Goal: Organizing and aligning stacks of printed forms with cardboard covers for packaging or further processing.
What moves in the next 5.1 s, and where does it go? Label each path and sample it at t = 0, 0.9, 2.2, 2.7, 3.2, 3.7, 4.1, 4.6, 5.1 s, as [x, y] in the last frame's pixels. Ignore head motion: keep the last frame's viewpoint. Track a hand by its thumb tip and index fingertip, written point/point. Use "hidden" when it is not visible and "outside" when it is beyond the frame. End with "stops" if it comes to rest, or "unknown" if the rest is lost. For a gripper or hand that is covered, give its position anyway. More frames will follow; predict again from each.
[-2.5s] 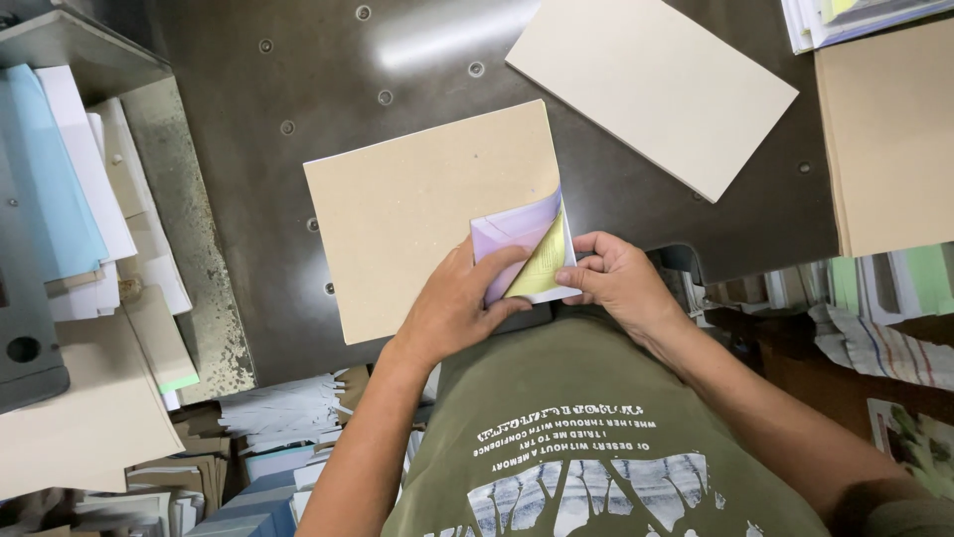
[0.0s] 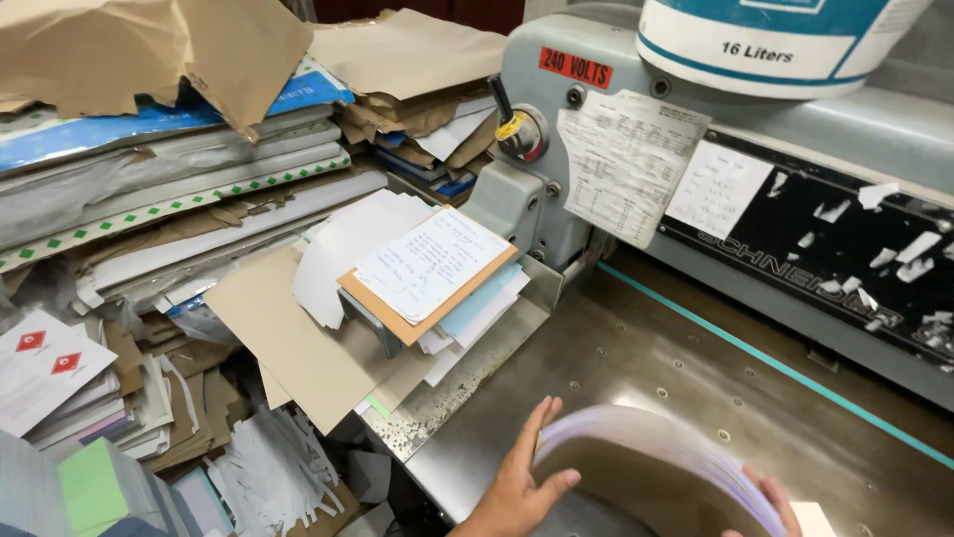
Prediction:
stack of forms with brown cardboard cover: [656, 474] [622, 436] [594, 441] [580, 451] [575, 465] [632, 425] [621, 444] [626, 436] [618, 425]
left hand: [571, 470]/[548, 406] [529, 419]/[531, 396] [538, 428]/[499, 395] [517, 468]/[508, 411] [544, 411]/[530, 401] [562, 412]/[559, 368] [564, 416]/[566, 369] [573, 418]/[572, 380] [559, 414]/[559, 392]
right hand: [741, 532]/[746, 503] [711, 502]/[702, 480] [629, 511]/[617, 495] [666, 475]/[621, 470] [630, 432]/[616, 434] [688, 465]/[680, 434] [694, 476]/[692, 469] [693, 466]/[679, 444] [672, 454]/[652, 461]

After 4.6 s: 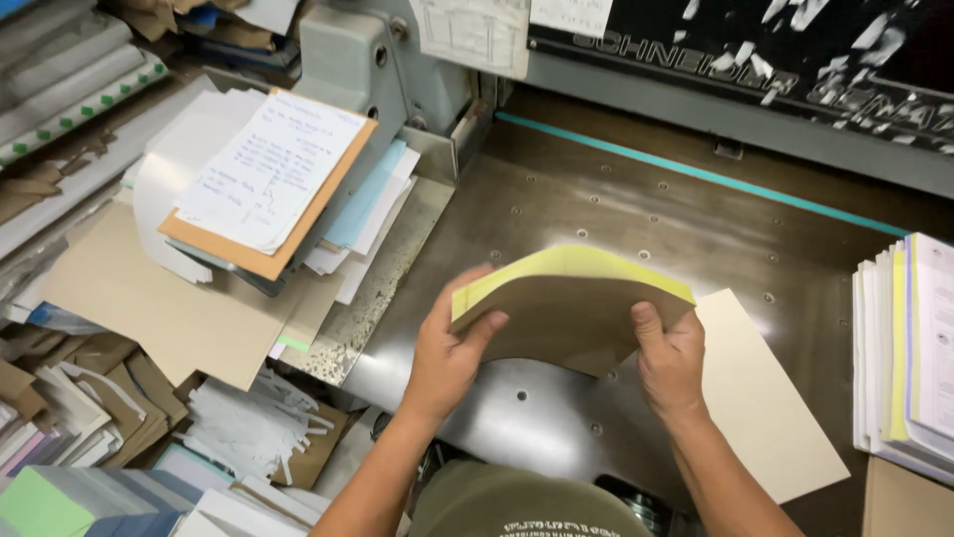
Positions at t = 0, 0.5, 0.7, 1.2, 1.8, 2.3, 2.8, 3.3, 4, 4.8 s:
stack of forms with brown cardboard cover: [569, 306] [564, 297] [557, 291] [503, 278] [493, 300] [500, 314] [546, 338] [573, 309] [593, 302] [591, 396]
left hand: [506, 313]/[494, 275] [495, 314]/[491, 292] [494, 317]/[484, 293] [473, 342]/[470, 334] [469, 339]/[475, 337] [460, 358]/[465, 354] [480, 290]/[471, 278] [496, 290]/[499, 269] [505, 311]/[497, 296] [531, 349]/[518, 337]
right hand: [643, 307]/[630, 289] [626, 302]/[614, 314] [614, 312]/[614, 296] [587, 284]/[595, 267] [632, 249]/[635, 232] [569, 318]/[567, 302] [627, 325]/[619, 307] [664, 313]/[663, 298] [678, 316]/[690, 303] [653, 430]/[656, 416]

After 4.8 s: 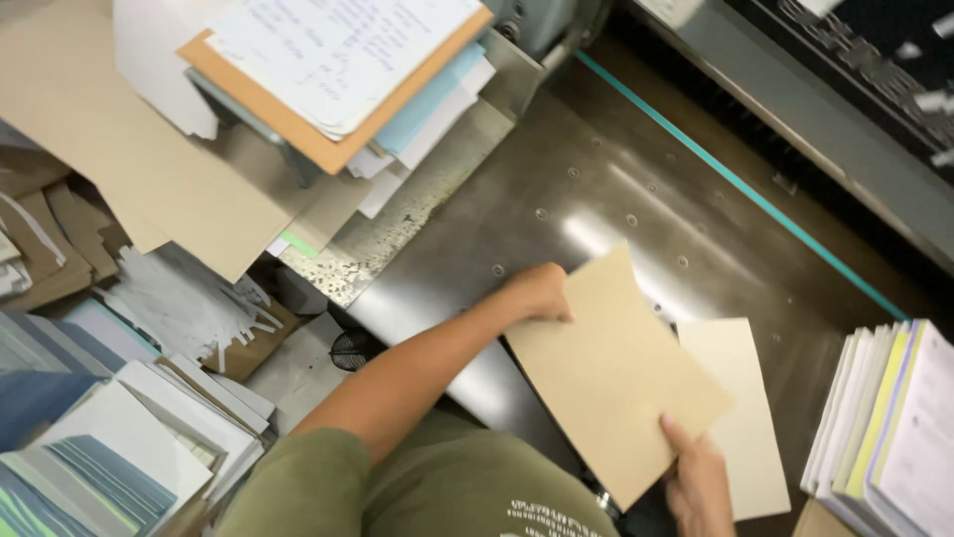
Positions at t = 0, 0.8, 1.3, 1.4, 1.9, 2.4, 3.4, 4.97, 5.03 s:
stack of forms with brown cardboard cover: [616, 373] [615, 383] [600, 407] [605, 412] [617, 380] [630, 251] [695, 91] [713, 146] [713, 146]
left hand: [571, 314]/[555, 296] [541, 449]/[532, 380] [495, 399]/[458, 376] [514, 432]/[478, 398] [506, 381]/[496, 327] [557, 244]/[547, 216] [566, 171]/[562, 175] [505, 275]/[508, 260] [544, 289]/[547, 270]
right hand: [667, 417]/[667, 402] [646, 486]/[629, 469] [580, 472]/[579, 455] [558, 470]/[555, 446] [691, 453]/[654, 432] [680, 332]/[675, 325] [744, 155]/[744, 157] [766, 451]/[759, 433] [773, 465]/[765, 447]

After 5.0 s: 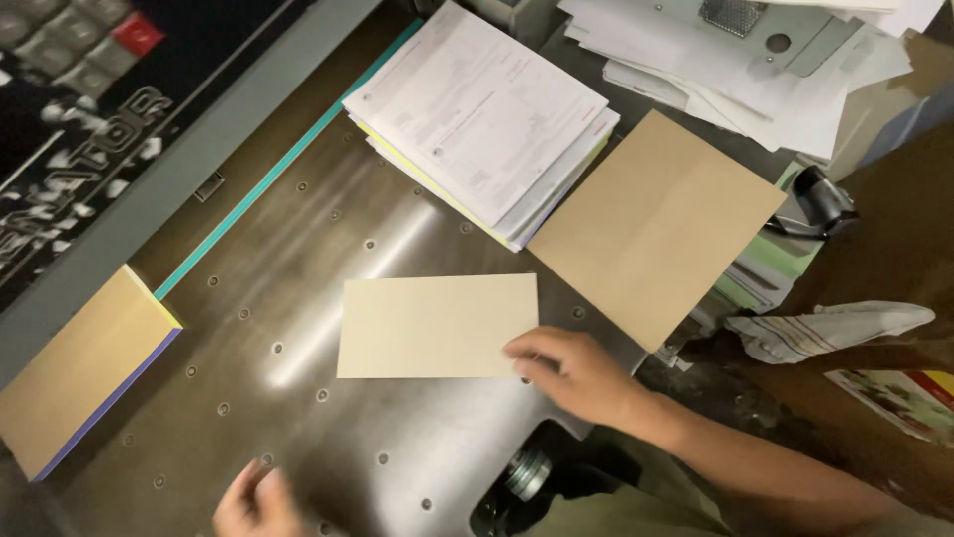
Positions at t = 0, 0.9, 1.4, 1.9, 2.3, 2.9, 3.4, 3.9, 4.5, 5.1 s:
stack of white printed forms: [480, 112] [480, 112] [460, 156] [476, 226] [275, 496] outside [167, 531] [197, 505] [226, 490] [266, 474]
left hand: [295, 483]/[279, 470] [429, 249]/[423, 217] [434, 242]/[430, 217] [309, 365]/[343, 334] outside/[186, 521] [282, 439]/[288, 449] [270, 461]/[285, 447] [258, 468]/[278, 450] [261, 468]/[287, 454] [280, 469]/[302, 445]
right hand: [516, 372]/[506, 358] [552, 279]/[532, 262] [477, 173]/[469, 188] [548, 262]/[546, 213] [382, 418]/[373, 389] [306, 429]/[291, 435] [309, 464]/[304, 442] [341, 437]/[330, 418] [353, 438]/[343, 414] [556, 357]/[584, 321]

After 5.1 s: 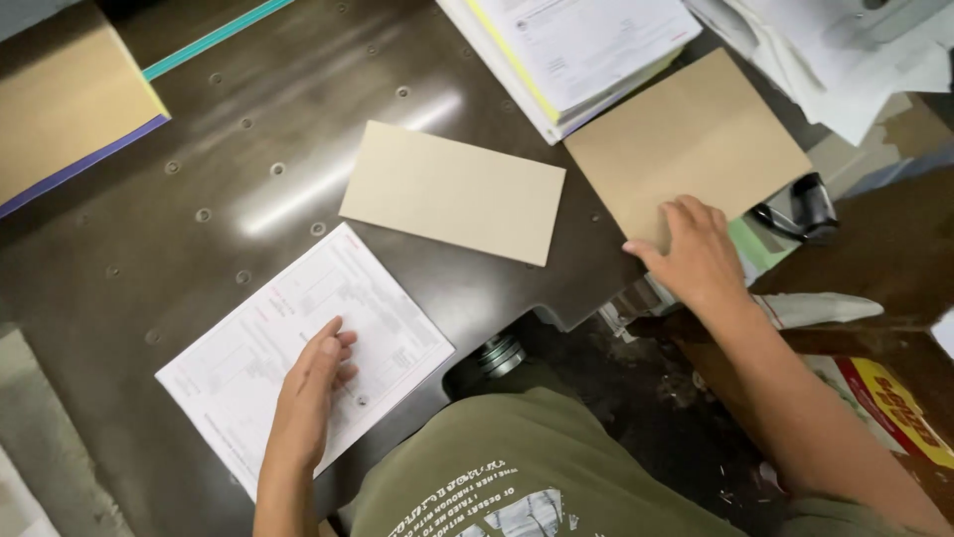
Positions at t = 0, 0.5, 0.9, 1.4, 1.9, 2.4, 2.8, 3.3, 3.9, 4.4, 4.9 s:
stack of white printed forms: [303, 362] [303, 362] [303, 362] [303, 362] [303, 362] [303, 362] [303, 362] [295, 348] [300, 330] [340, 365] [312, 383]
brown cardboard cover sheet: [686, 149] [692, 156] [677, 146] [684, 153] [692, 150] [678, 148] [475, 242] [323, 335] [325, 317] [367, 351] [347, 359]
left hand: [332, 341]/[342, 324] [379, 344]/[358, 318] [379, 345]/[359, 324] [482, 336]/[470, 304] [525, 329]/[515, 302] [529, 311]/[522, 292] [409, 281]/[390, 258] [238, 394]/[199, 384] [231, 393]/[196, 394] [271, 444]/[235, 429] [250, 421]/[242, 419]
right hand: [631, 243]/[664, 208] [657, 233]/[662, 223] [650, 223]/[658, 229] [656, 220]/[665, 221] [647, 229]/[663, 205] [643, 242]/[651, 240] [481, 365]/[481, 316] [415, 323]/[423, 265] [404, 319]/[421, 261] [433, 321]/[449, 277] [350, 318]/[373, 299]

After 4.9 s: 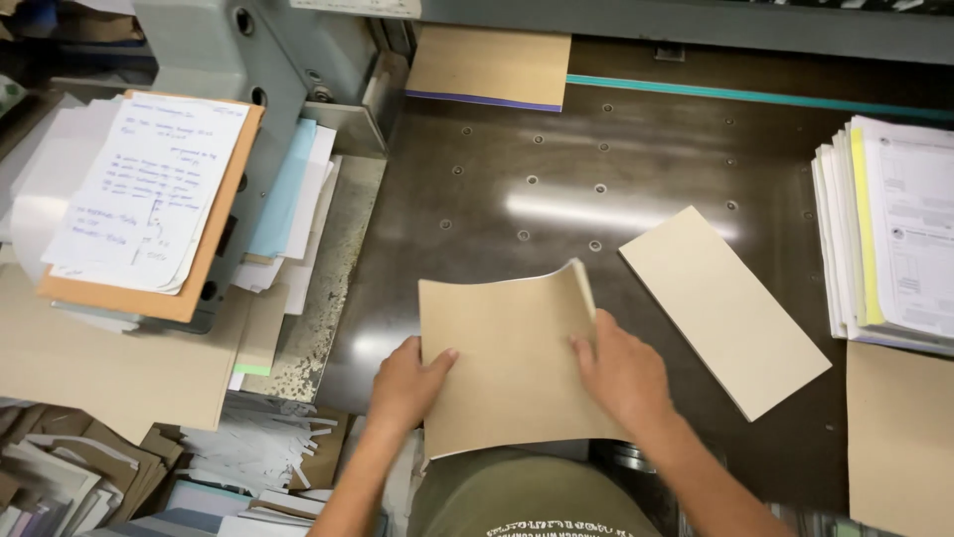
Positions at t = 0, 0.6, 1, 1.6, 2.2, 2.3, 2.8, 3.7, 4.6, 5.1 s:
stack of white printed forms: [514, 362] [518, 249] [525, 277] [522, 273] [523, 275] [522, 275] [509, 290] [513, 292] [486, 302] [478, 209]
brown cardboard cover sheet: [514, 365] [521, 300] [526, 317] [523, 308] [522, 304] [520, 303] [509, 318] [519, 303] [490, 316] [489, 264]
left hand: [452, 354]/[435, 349] [415, 327]/[410, 297] [422, 323]/[409, 281] [429, 321]/[419, 297] [431, 328]/[421, 305] [434, 330]/[423, 305] [425, 337]/[417, 318] [486, 353]/[477, 348] [430, 284]/[429, 283] [407, 272]/[387, 229]
right hand: [576, 340]/[592, 339] [608, 299]/[597, 278] [629, 296]/[616, 263] [624, 301]/[611, 285] [631, 306]/[636, 283] [627, 308]/[634, 280] [587, 320]/[588, 305] [565, 343]/[552, 335] [511, 256]/[517, 257] [557, 238]/[557, 203]

